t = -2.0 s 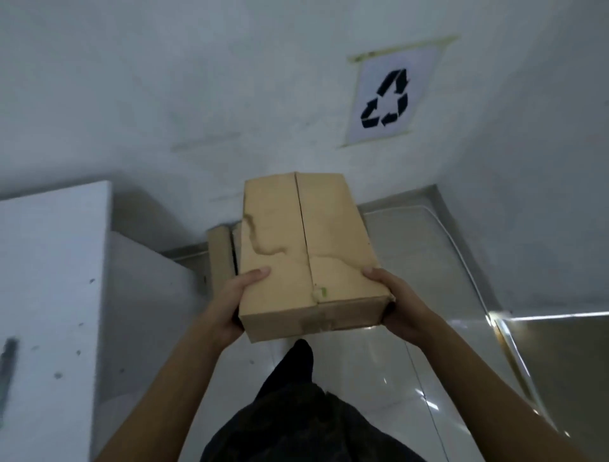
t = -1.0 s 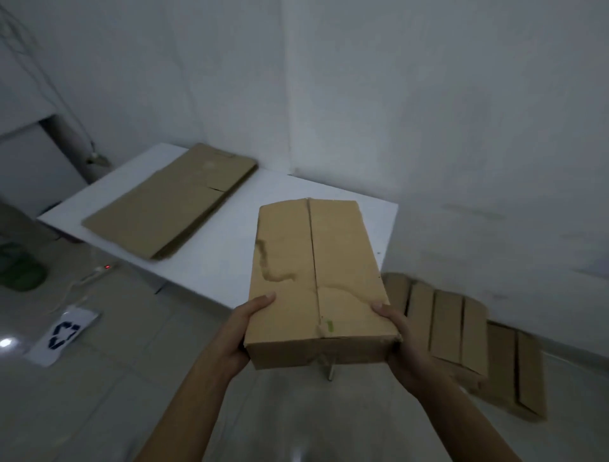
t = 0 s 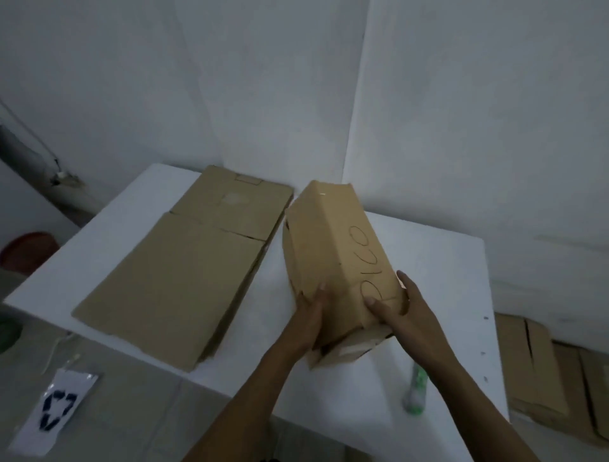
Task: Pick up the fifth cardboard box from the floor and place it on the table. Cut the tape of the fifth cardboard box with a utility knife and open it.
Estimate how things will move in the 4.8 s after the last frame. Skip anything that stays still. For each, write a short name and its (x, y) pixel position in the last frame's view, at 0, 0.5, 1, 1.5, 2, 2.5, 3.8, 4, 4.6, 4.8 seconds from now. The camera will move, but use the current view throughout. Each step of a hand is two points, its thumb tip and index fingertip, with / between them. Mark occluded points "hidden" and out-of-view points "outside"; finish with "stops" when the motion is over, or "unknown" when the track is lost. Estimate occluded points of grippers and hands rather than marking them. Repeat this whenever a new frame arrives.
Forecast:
stained brown cardboard box: (338, 271) (320, 256) (331, 270) (332, 278) (340, 308) (341, 321) (338, 316) (338, 319) stops
green and clear utility knife: (417, 384) (417, 384) (417, 384) (421, 366) (454, 366) (376, 299) (312, 266) (313, 268) (311, 266) (317, 275)
left hand: (327, 280)/(308, 284) (329, 271)/(333, 269) (307, 281)/(299, 283) (333, 312)/(322, 272) (310, 302)/(308, 284) (306, 279)/(297, 259) (305, 280)/(288, 251) (307, 282)/(294, 259) (310, 286)/(300, 261) (311, 287)/(300, 266)
right hand: (367, 296)/(397, 268) (339, 303)/(364, 271) (334, 340)/(335, 310) (405, 374)/(428, 366) (446, 366)/(448, 366) (374, 294)/(370, 310) (310, 265)/(321, 267) (311, 269)/(320, 270) (305, 271)/(318, 268) (320, 277)/(324, 273)

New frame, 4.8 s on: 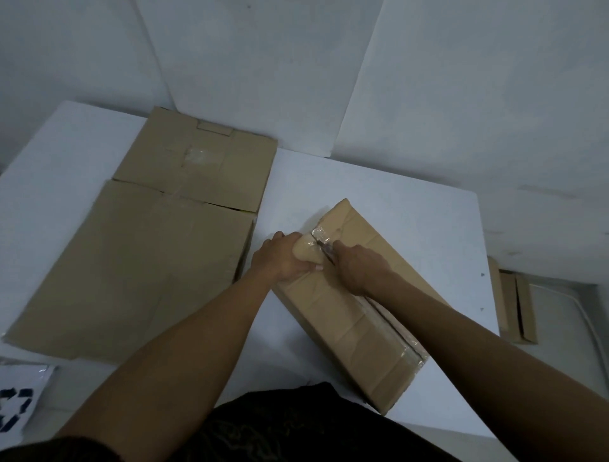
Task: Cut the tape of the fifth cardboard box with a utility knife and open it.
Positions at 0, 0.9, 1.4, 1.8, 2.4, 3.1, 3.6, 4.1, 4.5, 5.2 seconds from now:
stained brown cardboard box: (357, 303) (361, 300) (357, 299) (358, 297) (357, 291) (374, 299) (377, 299) (376, 298) (369, 295) (381, 301)
green and clear utility knife: (328, 252) (353, 276) (404, 329) (444, 369) (514, 428) (488, 435) (488, 416) (494, 406) (481, 425) (489, 421)
left hand: (326, 269)/(303, 240) (326, 234)/(315, 230) (323, 232)/(310, 240) (328, 232)/(310, 244) (325, 229)/(301, 223) (440, 334)/(453, 286) (444, 331)/(449, 285) (444, 326)/(452, 286) (451, 328)/(446, 285) (415, 384)/(412, 320)
right hand: (337, 257)/(337, 251) (360, 281)/(360, 277) (412, 335)/(402, 327) (452, 376)/(432, 353) (489, 394)/(491, 413) (455, 383)/(435, 399) (450, 368)/(436, 382) (450, 361)/(447, 384) (439, 376)/(435, 401) (451, 403)/(444, 388)

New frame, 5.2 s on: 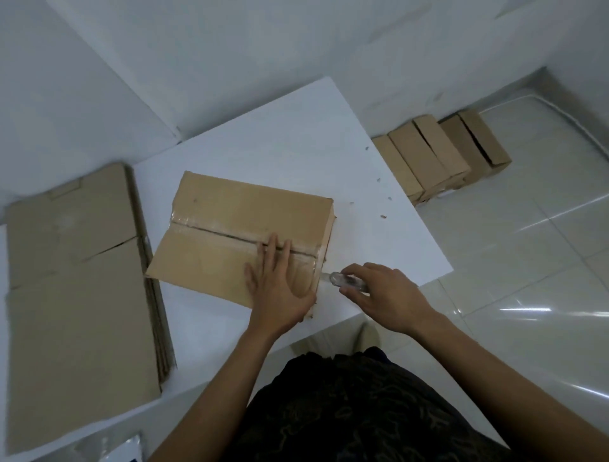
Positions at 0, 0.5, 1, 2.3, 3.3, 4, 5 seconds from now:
stained brown cardboard box: (245, 242) (244, 243) (242, 240) (243, 239) (239, 237) (236, 236) (197, 212)
green and clear utility knife: (354, 283) (355, 274) (354, 249) (344, 245) (346, 282) (337, 318) (301, 255)
left hand: (315, 288)/(288, 238) (313, 288)/(288, 238) (314, 288)/(289, 237) (310, 280)/(299, 250) (289, 246)/(289, 248) (264, 219)/(251, 177) (202, 251)/(221, 281)
right hand: (342, 284)/(342, 274) (330, 281)/(329, 265) (336, 258)/(330, 241) (329, 258)/(323, 243) (331, 262)/(334, 278) (322, 301)/(317, 308) (293, 234)/(285, 245)

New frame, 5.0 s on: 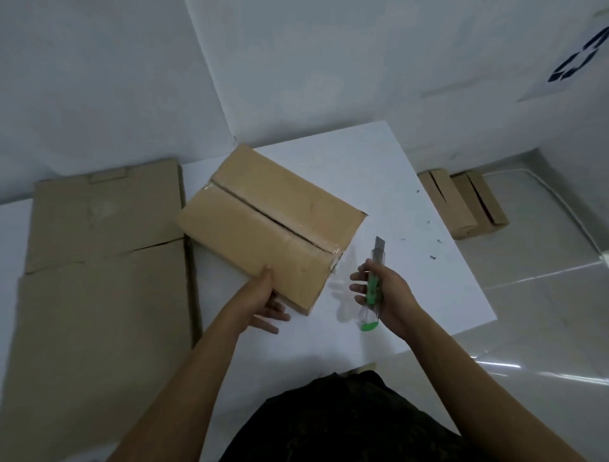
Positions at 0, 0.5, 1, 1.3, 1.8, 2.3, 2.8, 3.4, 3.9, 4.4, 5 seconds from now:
stained brown cardboard box: (271, 226) (286, 213) (288, 213) (289, 213) (286, 213) (282, 212) (282, 216) (273, 222) (275, 222) (282, 221) (280, 225)
green and clear utility knife: (374, 285) (385, 313) (376, 277) (368, 273) (359, 272) (367, 292) (364, 237) (344, 240) (345, 240) (364, 215) (404, 256)
left hand: (271, 266)/(283, 300) (348, 214)/(329, 190) (366, 210)/(339, 178) (367, 209)/(337, 179) (367, 209)/(338, 172) (354, 220)/(342, 186) (332, 272)/(324, 233) (309, 279)/(300, 265) (316, 276)/(293, 250) (275, 265)/(253, 242) (237, 274)/(222, 242)
right hand: (367, 263)/(358, 273) (377, 285)/(365, 297) (371, 245)/(358, 261) (362, 243)/(350, 258) (356, 247)/(348, 261) (358, 264)/(350, 281) (354, 254)/(351, 228) (336, 242)/(334, 239) (338, 242)/(331, 235) (355, 213)/(349, 216) (390, 237)/(394, 251)

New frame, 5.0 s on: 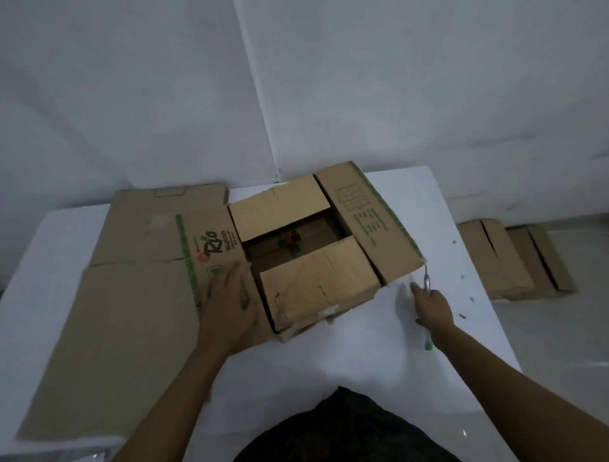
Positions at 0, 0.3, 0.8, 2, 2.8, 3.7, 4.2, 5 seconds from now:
stained brown cardboard box: (300, 257) (294, 254) (301, 256) (302, 288) (298, 257) (231, 243) (256, 226) (284, 196)
left hand: (252, 298)/(245, 265) (290, 287)/(273, 267) (316, 318)/(331, 318) (256, 267)/(237, 228) (364, 263)/(364, 257) (222, 215)/(230, 209) (196, 228)/(218, 191) (237, 157)/(244, 150)
right hand: (414, 285)/(417, 300) (419, 295)/(436, 297) (434, 292)/(428, 292) (358, 331)/(392, 313) (376, 288)/(396, 263) (300, 241)/(280, 261) (333, 198)/(342, 195) (365, 183)/(366, 167)

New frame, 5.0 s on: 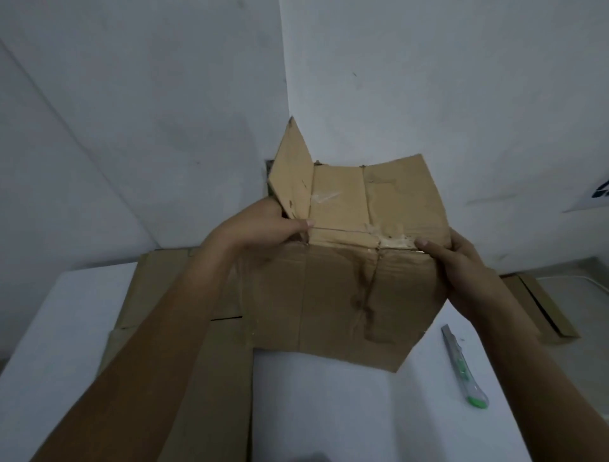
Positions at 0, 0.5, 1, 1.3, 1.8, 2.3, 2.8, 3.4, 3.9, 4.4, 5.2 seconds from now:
stained brown cardboard box: (347, 252) (344, 269) (340, 277) (336, 283) (340, 296) (369, 308) (371, 330) (381, 359) (387, 388) (351, 410) (158, 383)
left hand: (313, 220)/(313, 214) (296, 266)/(276, 241) (292, 286)/(266, 272) (282, 329)/(279, 328) (280, 316)/(285, 321) (283, 282)/(292, 285) (280, 271)/(291, 277) (316, 398)/(280, 393) (330, 452)/(320, 455) outside/(278, 432) (56, 460)/(57, 433)
right hand: (419, 240)/(415, 227) (409, 234)/(407, 245) (412, 342)/(408, 349) (438, 320)/(402, 336) (415, 380)/(391, 387) (418, 314)/(407, 307) (450, 311)/(438, 322) (455, 391)/(457, 376) (451, 377)/(446, 383) (412, 351)/(399, 344) (237, 345)/(248, 331)

